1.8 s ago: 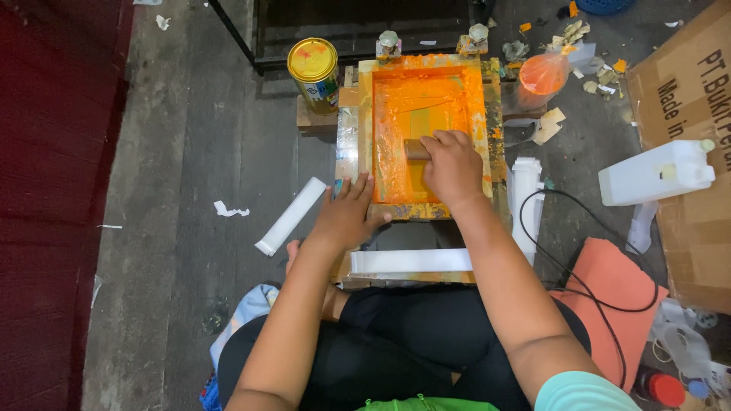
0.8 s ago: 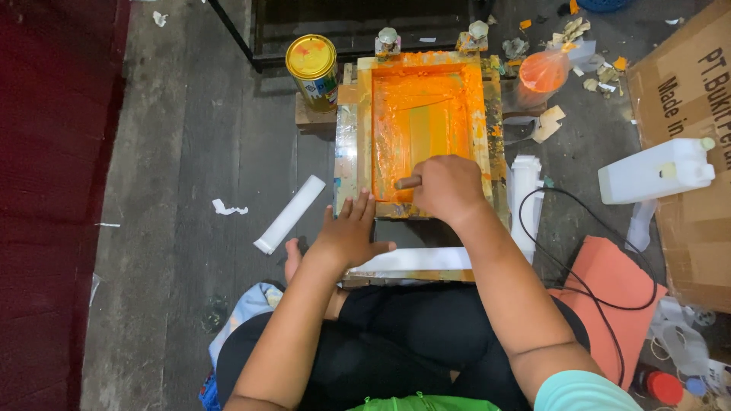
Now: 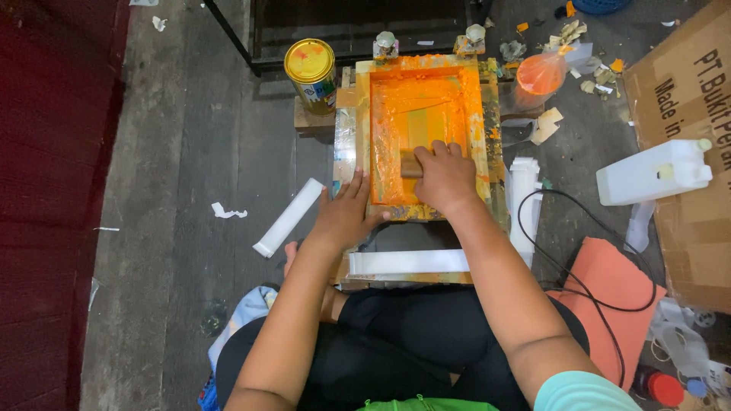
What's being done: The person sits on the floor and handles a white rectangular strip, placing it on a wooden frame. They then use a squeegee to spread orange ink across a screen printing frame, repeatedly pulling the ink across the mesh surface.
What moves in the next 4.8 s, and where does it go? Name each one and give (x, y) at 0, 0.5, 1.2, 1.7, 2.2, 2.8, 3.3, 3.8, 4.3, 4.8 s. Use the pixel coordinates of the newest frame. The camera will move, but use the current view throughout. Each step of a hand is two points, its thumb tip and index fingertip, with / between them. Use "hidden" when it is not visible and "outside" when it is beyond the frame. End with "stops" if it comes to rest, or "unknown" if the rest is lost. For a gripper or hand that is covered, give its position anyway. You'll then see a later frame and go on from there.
wooden squeegee: (425, 164) (423, 196) (424, 161) (422, 186) (420, 193) (421, 159) (421, 161) (423, 185) (422, 201) (422, 200)
left hand: (388, 212)/(366, 176) (391, 247)/(368, 210) (389, 207)/(367, 170) (389, 234)/(368, 193) (386, 244)/(369, 205) (388, 232)/(367, 198) (384, 212)/(365, 175) (386, 236)/(365, 197) (385, 244)/(367, 207) (386, 242)/(367, 206)
right hand: (424, 179)/(419, 153) (430, 200)/(427, 203) (426, 171)/(418, 149) (425, 194)/(416, 175) (427, 198)/(417, 195) (426, 169)/(417, 156) (424, 168)/(420, 166) (428, 192)/(415, 179) (432, 204)/(421, 202) (432, 203)/(423, 203)

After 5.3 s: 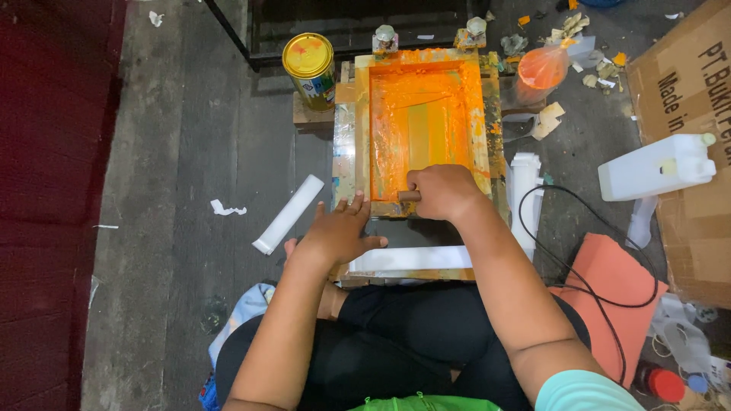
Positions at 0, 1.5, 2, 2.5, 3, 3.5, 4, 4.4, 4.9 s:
wooden squeegee: (421, 196) (422, 184) (422, 179) (425, 144) (425, 164) (421, 184) (423, 145) (423, 167) (425, 181)
left hand: (386, 239)/(366, 202) (383, 233)/(367, 196) (382, 223)/(366, 186) (384, 200)/(362, 166) (382, 211)/(364, 176) (387, 227)/(368, 189) (385, 198)/(367, 165) (387, 211)/(369, 175) (394, 229)/(371, 188)
right hand: (431, 200)/(424, 200) (426, 190)/(420, 187) (430, 183)/(427, 187) (432, 157)/(416, 139) (432, 175)/(420, 155) (426, 188)/(419, 186) (433, 154)/(420, 132) (428, 178)/(419, 155) (430, 186)/(420, 178)

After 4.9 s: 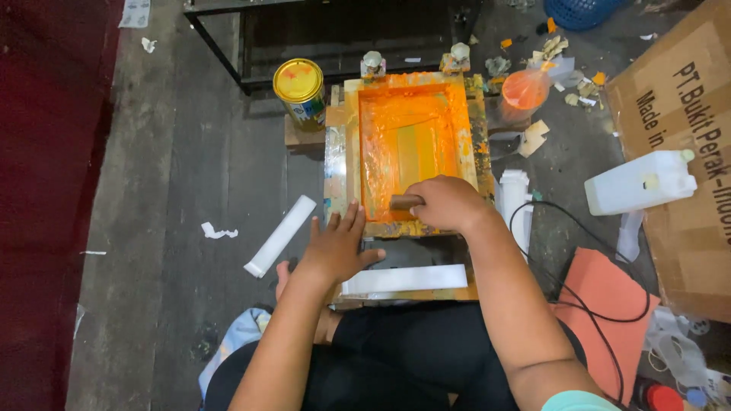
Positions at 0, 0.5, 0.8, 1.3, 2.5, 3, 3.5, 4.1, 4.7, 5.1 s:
wooden squeegee: (413, 202) (413, 169) (415, 186) (409, 200) (407, 178) (412, 180) (410, 188) (413, 177) (406, 195) (411, 167)
left hand: (384, 250)/(360, 209) (381, 217)/(359, 181) (386, 242)/(362, 204) (379, 247)/(359, 212) (371, 236)/(357, 199) (378, 223)/(357, 187) (377, 243)/(359, 207) (374, 216)/(358, 182) (377, 240)/(359, 203) (377, 212)/(358, 178)
right hand: (419, 207)/(409, 199) (416, 179)/(403, 159) (421, 200)/(406, 174) (419, 203)/(411, 207) (419, 183)/(409, 178) (414, 193)/(401, 169) (416, 192)/(411, 194) (414, 189)/(403, 164) (416, 200)/(410, 202) (415, 177)/(405, 155)

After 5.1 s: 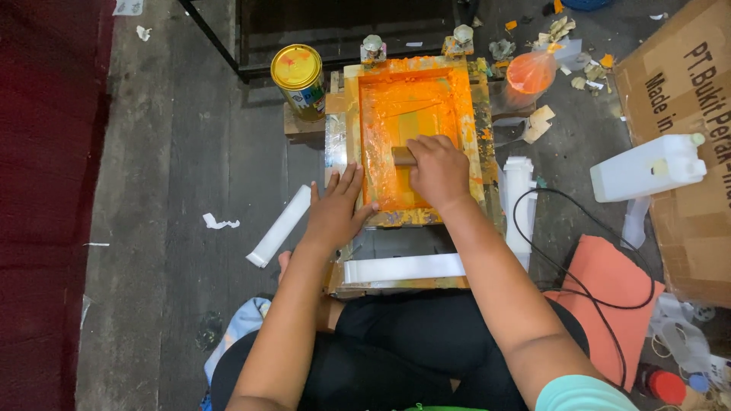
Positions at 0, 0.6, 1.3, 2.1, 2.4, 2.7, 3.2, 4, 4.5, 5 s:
wooden squeegee: (415, 156) (433, 203) (470, 204) (488, 180) (498, 171) (497, 174) (493, 181) (474, 198) stops
orange-inked screen printing frame: (411, 140) (411, 140) (423, 142) (426, 135) (431, 132) (429, 134) (429, 137) (424, 142) stops
translucent white strip: hidden hidden hidden (428, 222) (428, 222) (424, 213) (423, 236) (416, 261) (398, 226) (409, 243)
left hand: (380, 203)/(360, 168) (383, 230)/(366, 198) (372, 247)/(362, 220) (403, 260)/(400, 247) (424, 238)/(422, 219) (414, 236)/(414, 218) (390, 254)/(389, 247) (344, 247)/(349, 249) (334, 232)/(342, 224) (337, 233)/(355, 226)
right hand: (420, 167)/(408, 144) (440, 209)/(426, 189) (448, 222)/(442, 186) (448, 206)/(453, 183) (451, 194)/(462, 173) (448, 195)/(465, 169) (446, 200)/(462, 170) (448, 219)/(440, 186) (393, 245)/(396, 240) (399, 244)/(402, 249)

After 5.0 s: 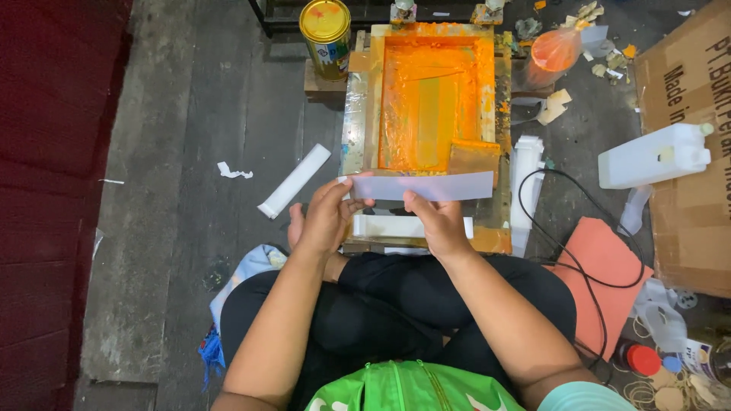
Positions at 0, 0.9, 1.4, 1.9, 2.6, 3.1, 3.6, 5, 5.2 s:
translucent white strip: (418, 187) (438, 205) (439, 203) (439, 199) (404, 190) (370, 183) (381, 179) (411, 174) (413, 171)
left hand: (349, 180)/(366, 176) (386, 202)/(401, 204) (380, 203)/(394, 209) (372, 193)/(383, 196) (339, 176)/(348, 181) (305, 167)/(317, 174) (317, 168)/(319, 170) (341, 182)/(334, 167) (341, 182)/(332, 166)
right hand: (406, 194)/(408, 200) (392, 208)/(384, 190) (394, 206)/(385, 190) (404, 200)/(394, 183) (418, 191)/(410, 173) (420, 188)/(414, 172) (435, 184)/(427, 170) (470, 178)/(457, 165) (470, 175)/(479, 144)

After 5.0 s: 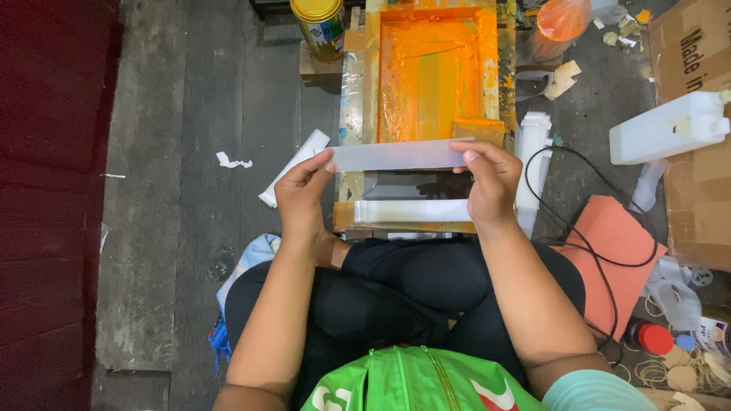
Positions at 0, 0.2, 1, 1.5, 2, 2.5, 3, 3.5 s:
translucent white strip: (401, 155) (403, 152) (454, 194) (461, 194) (437, 189) (395, 181) (386, 170) (377, 167)
left hand: (333, 168)/(325, 151) (333, 167)/(323, 151) (385, 192)/(380, 174) (392, 198)/(389, 183) (376, 184)/(369, 176) (335, 168)/(317, 159) (327, 164)/(304, 146) (316, 161)/(298, 150)
right hand: (466, 157)/(452, 144) (464, 154)/(474, 120) (398, 190)/(388, 168) (399, 189)/(388, 173) (403, 187)/(392, 167) (404, 184)/(396, 164) (419, 173)/(413, 152) (426, 169)/(418, 150)

